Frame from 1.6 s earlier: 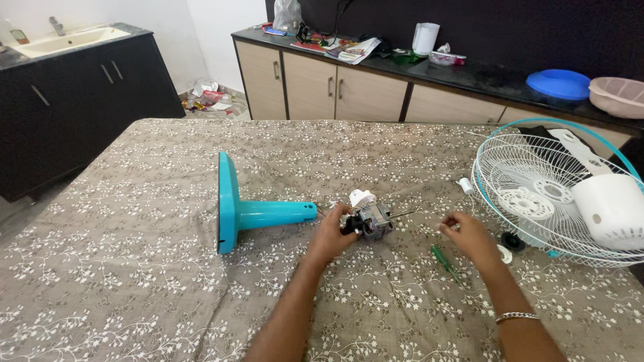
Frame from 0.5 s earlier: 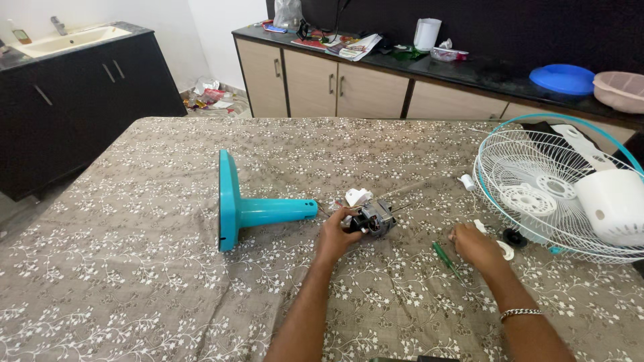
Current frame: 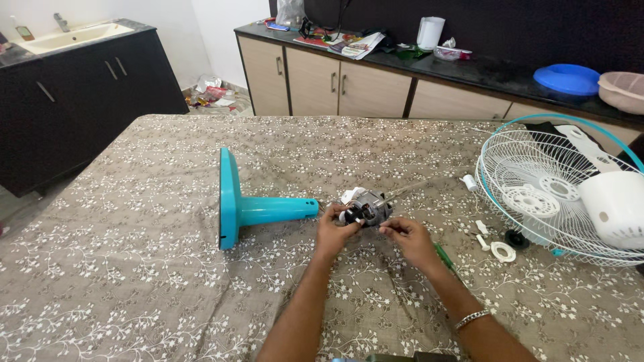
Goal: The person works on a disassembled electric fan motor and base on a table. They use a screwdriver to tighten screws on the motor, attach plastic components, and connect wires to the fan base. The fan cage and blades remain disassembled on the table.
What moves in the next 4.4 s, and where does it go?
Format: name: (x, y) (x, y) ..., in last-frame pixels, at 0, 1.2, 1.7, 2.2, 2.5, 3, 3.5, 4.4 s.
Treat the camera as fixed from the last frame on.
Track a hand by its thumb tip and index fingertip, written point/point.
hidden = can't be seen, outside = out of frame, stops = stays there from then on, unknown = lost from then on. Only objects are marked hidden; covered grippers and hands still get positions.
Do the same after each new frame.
grey metal fan motor: (368, 209) (369, 202) (366, 201) (354, 196) (356, 194) (356, 195) (354, 193) (360, 195)
green-handled screwdriver: (445, 257) (445, 257) (445, 257) (447, 259) (448, 259) (412, 221) (372, 211) (368, 218)
left hand: (361, 223)/(349, 211) (357, 219)/(348, 209) (353, 217)/(343, 207) (343, 211)/(335, 207) (344, 210)/(336, 205) (344, 211)/(335, 207) (343, 210)/(333, 207) (349, 212)/(337, 205)
right hand: (383, 231)/(381, 227) (361, 230)/(358, 230) (359, 230)/(362, 230) (418, 229)/(424, 231) (437, 249)/(446, 244) (417, 219)/(411, 214) (371, 216)/(370, 207) (366, 223)/(370, 211)

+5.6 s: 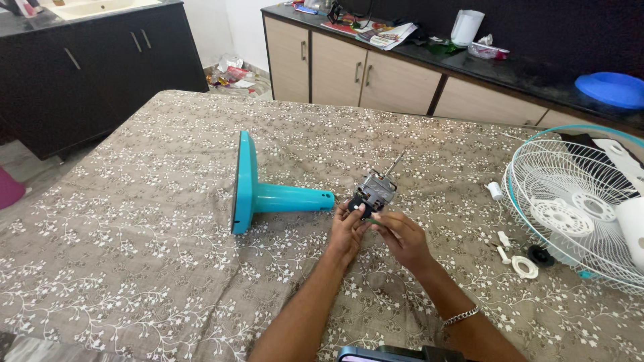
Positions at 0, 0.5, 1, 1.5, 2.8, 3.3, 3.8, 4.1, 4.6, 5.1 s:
green-handled screwdriver: (373, 220) hidden hidden hidden (379, 222) (382, 223) (381, 227) stops
left hand: (360, 208)/(350, 202) (358, 207)/(349, 202) (364, 209)/(353, 202) (368, 210)/(358, 201) (368, 211)/(357, 204) (368, 210)/(356, 202) (369, 213)/(357, 203) (368, 210)/(356, 202) (374, 213)/(362, 202) (368, 211)/(358, 202)
right hand: (374, 228)/(376, 216) (370, 231)/(368, 223) (372, 231)/(370, 221) (374, 232)/(377, 222) (378, 233)/(379, 223) (380, 232)/(382, 218) (375, 235)/(378, 215) (375, 239)/(379, 235) stops

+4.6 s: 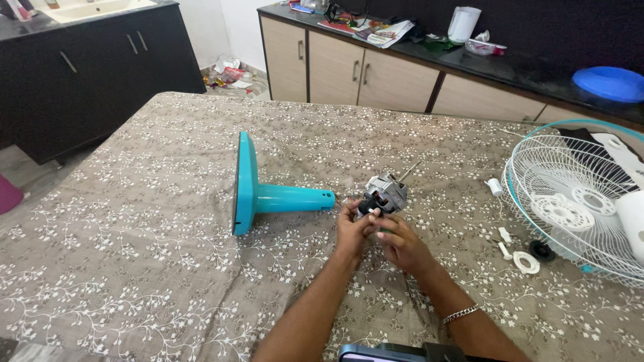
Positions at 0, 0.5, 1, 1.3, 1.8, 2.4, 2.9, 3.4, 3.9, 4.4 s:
grey metal fan motor: (385, 194) (381, 192) (383, 194) (382, 195) (390, 199) (396, 216) (398, 220) stops
green-handled screwdriver: (383, 229) (384, 228) (390, 228) (387, 229) (394, 237) (404, 257) (392, 248) stops
left hand: (374, 212)/(362, 202) (368, 210)/(358, 202) (371, 210)/(360, 202) (371, 210)/(360, 202) (382, 217)/(369, 205) (381, 238)/(376, 215) (374, 247)/(378, 217) (376, 245)/(384, 216) stops
right hand: (379, 236)/(378, 231) (378, 232)/(380, 231) (383, 232)/(383, 223) (380, 233)/(392, 224) (385, 240)/(396, 234) (399, 263)/(404, 257) (397, 254)/(399, 251) (391, 261)/(395, 257) stops

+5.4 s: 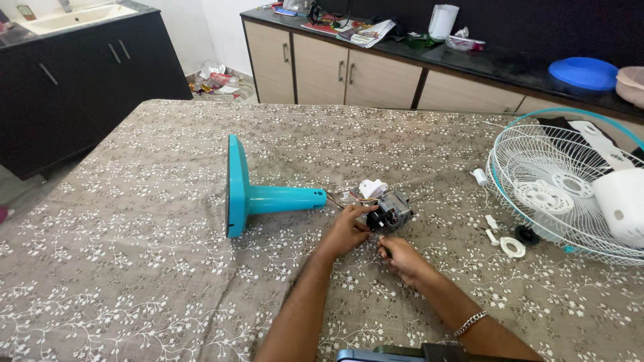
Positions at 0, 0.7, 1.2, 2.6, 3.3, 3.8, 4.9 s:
green-handled screwdriver: (382, 244) (434, 218) (425, 231) (425, 231) hidden hidden hidden
white plastic oscillation knob pin: (492, 237) (492, 237) (492, 237) (434, 206) (399, 221) (402, 218) (405, 215)
left hand: (369, 236)/(377, 206) (394, 228)/(374, 201) (382, 225)/(376, 203) (384, 232)/(371, 211) (380, 240)/(388, 203) (392, 237)/(395, 207) (379, 227)/(391, 203)
right hand: (383, 237)/(381, 249) (427, 215)/(427, 204) (434, 225)/(439, 220) (435, 208)/(428, 208) (406, 223)/(404, 216) (407, 224)/(407, 219) (409, 224)/(412, 204)

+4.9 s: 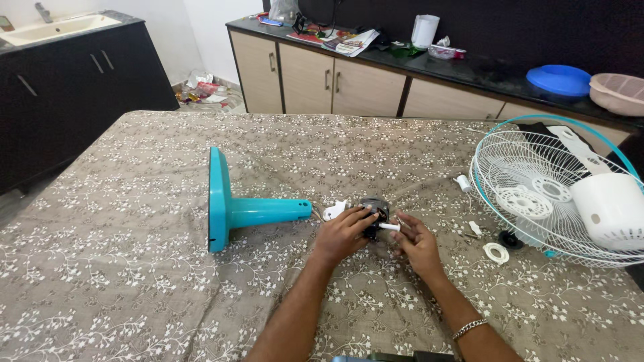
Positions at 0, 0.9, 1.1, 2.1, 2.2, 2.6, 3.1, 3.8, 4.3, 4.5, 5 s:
right hand: (395, 235)/(397, 215) (397, 235)/(395, 225) (396, 241)/(397, 226) (393, 240)/(394, 228) (392, 244)/(396, 227) (395, 239)/(396, 225) (393, 238)/(393, 228) (393, 239)/(389, 230) (396, 241)/(395, 227) stops

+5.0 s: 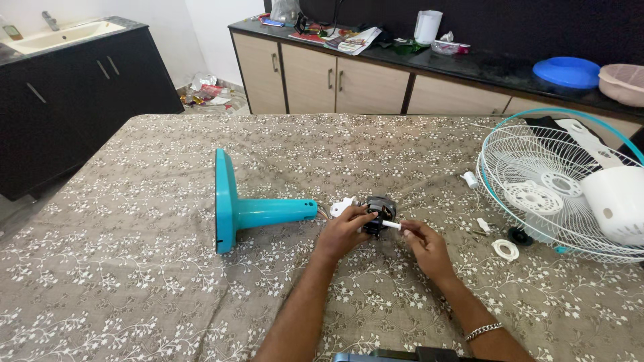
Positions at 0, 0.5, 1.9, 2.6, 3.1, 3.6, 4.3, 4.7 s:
green-handled screwdriver: hidden hidden hidden (416, 239) (418, 240) (405, 239) (431, 232) (464, 232)
white plastic oscillation knob pin: (391, 224) (393, 228) (394, 230) (394, 229) (394, 229) (390, 232) (386, 241) (384, 239)
left hand: (369, 236)/(374, 214) (370, 238)/(378, 216) (371, 238)/(380, 219) (369, 238)/(379, 218) (370, 239)/(378, 217) (366, 239)/(374, 219) (375, 250)/(368, 220) (406, 245)/(368, 208)
right hand: (407, 235)/(402, 224) (401, 236)/(401, 226) (404, 231)/(396, 245) (397, 235)/(398, 227) (399, 238)/(399, 225) (397, 242)/(400, 226) (423, 238)/(427, 227) (454, 238)/(462, 231)

